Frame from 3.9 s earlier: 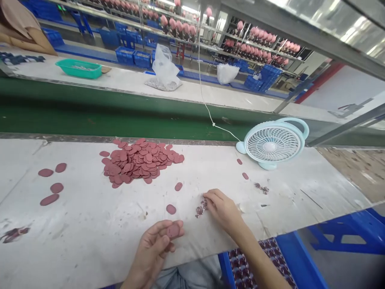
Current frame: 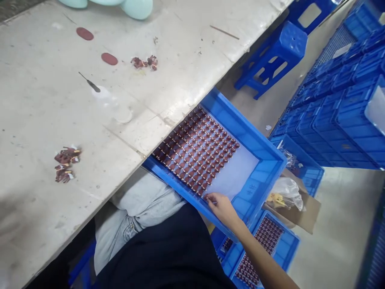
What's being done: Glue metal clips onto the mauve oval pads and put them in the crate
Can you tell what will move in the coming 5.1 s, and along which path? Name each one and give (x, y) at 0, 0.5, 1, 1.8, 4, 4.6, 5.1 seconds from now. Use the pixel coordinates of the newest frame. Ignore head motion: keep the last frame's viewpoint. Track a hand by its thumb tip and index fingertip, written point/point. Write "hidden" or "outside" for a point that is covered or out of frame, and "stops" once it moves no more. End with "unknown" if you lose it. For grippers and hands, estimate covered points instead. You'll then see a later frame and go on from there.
mauve oval pad: hidden hidden hidden (62, 235) (64, 235) (39, 246) (21, 252)
translucent glue bottle: (109, 103) (109, 103) (109, 103) (117, 167) hidden (105, 126) (63, 226)
right hand: (205, 200)/(205, 199) (202, 201)/(203, 198) (145, 160)/(133, 183) (5, 199)/(41, 200) unknown

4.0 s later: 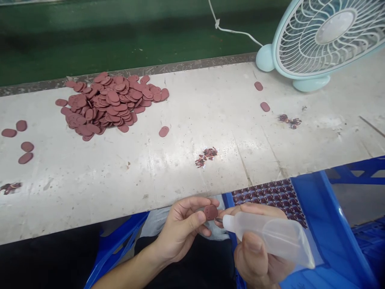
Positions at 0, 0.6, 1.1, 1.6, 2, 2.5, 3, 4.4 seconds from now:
mauve oval pad: (209, 213) (204, 212) (196, 208) (196, 209) (183, 201) (175, 198) (186, 204) (201, 208)
small metal clip: hidden hidden hidden hidden hidden (210, 162) (200, 210) (207, 205)
translucent glue bottle: hidden (251, 152) (273, 230) (258, 175) (252, 152) stops
left hand: (207, 213)/(209, 203) (200, 214)/(202, 204) (193, 210)/(194, 198) (192, 211)/(193, 199) (178, 203)/(181, 192) (171, 198)/(175, 188) (183, 210)/(182, 198) (198, 215)/(198, 215)

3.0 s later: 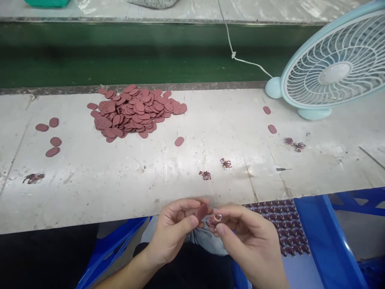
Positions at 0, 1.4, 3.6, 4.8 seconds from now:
mauve oval pad: (202, 212) (215, 217) hidden hidden
small metal clip: (215, 219) (222, 215) hidden hidden
mauve oval pad: (179, 141) (179, 141) (188, 213) (214, 220)
translucent glue bottle: (260, 170) (260, 170) (260, 170) (260, 241)
left hand: (198, 217)/(198, 206) (212, 224)/(212, 224) (194, 218)/(188, 206) (214, 223)/(217, 209)
right hand: (216, 223)/(215, 215) (224, 222)/(222, 209) (314, 210)/(270, 202) (242, 241)/(250, 220)

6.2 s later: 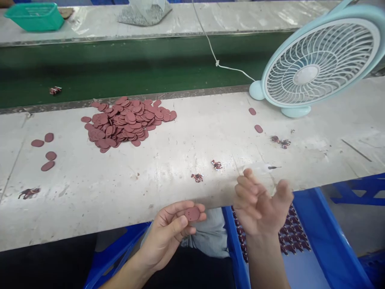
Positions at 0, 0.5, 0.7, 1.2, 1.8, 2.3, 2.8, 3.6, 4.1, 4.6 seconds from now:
mauve oval pad: (192, 214) (189, 210) (194, 211) (201, 218) (204, 216) (219, 222) (219, 222) (234, 245) hidden hidden
small metal clip: (217, 165) (218, 179) (208, 217) (206, 216) (209, 215) (231, 218) (253, 238) (254, 241) (247, 240) (249, 239)
handful of mauve oval pads: hidden hidden hidden hidden hidden hidden (165, 124) (163, 184) stops
left hand: (188, 215)/(193, 204) (186, 214)/(190, 202) (192, 218)/(193, 204) (197, 225)/(198, 209) (200, 223)/(201, 222) (174, 147)/(175, 138) (176, 130)/(179, 125) (209, 260)/(235, 257) (216, 250)/(215, 260) (224, 250)/(230, 253)
right hand: (274, 177)/(245, 171) (218, 180)/(214, 177) (207, 219)/(205, 213) (207, 220)/(203, 211) (210, 220)/(208, 216) (235, 225)/(229, 219) (264, 239)/(255, 243) (263, 240)/(258, 237) (252, 239)/(248, 237) (255, 238)/(253, 237)

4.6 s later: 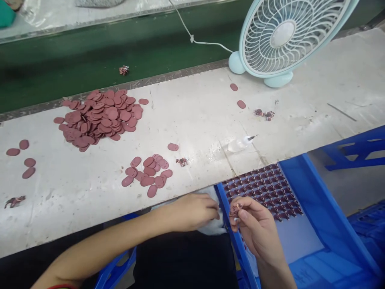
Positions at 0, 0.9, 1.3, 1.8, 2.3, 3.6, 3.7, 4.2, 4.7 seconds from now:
mauve oval pad: hidden (201, 208) (130, 209) hidden hidden (160, 196) (166, 196) (178, 195) (180, 194)
small metal clip: (235, 210) (217, 212) (201, 157) (199, 158) (199, 158) (183, 201) (185, 200) (192, 198) (194, 197)
small metal clip: (124, 71) (124, 71) (124, 71) (130, 46) (146, 65) (179, 141) stops
left hand: (213, 224)/(219, 226) (197, 223)/(198, 200) (148, 215)/(150, 192) unknown
right hand: (237, 208)/(236, 208) (220, 210)/(217, 209) (197, 159)/(197, 159) (131, 58)/(135, 51) (142, 77)/(147, 73) (181, 206)/(173, 196) (183, 204)/(176, 194) (189, 203)/(182, 193) (191, 205)/(188, 198)

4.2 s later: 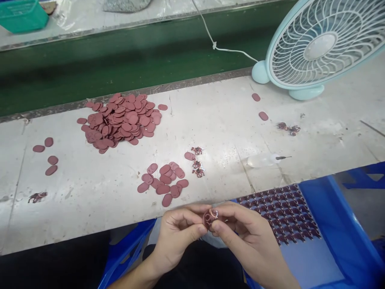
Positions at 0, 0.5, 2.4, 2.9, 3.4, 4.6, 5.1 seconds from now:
small metal clip: (212, 217) (215, 215) (261, 266) (258, 259) hidden hidden hidden
mauve oval pad: hidden hidden hidden hidden (205, 235) (212, 217) (211, 219)
right hand: (213, 224)/(207, 213) (216, 227)/(213, 219) (262, 265)/(262, 263) (258, 258)/(258, 256) (279, 213)/(246, 214) unknown

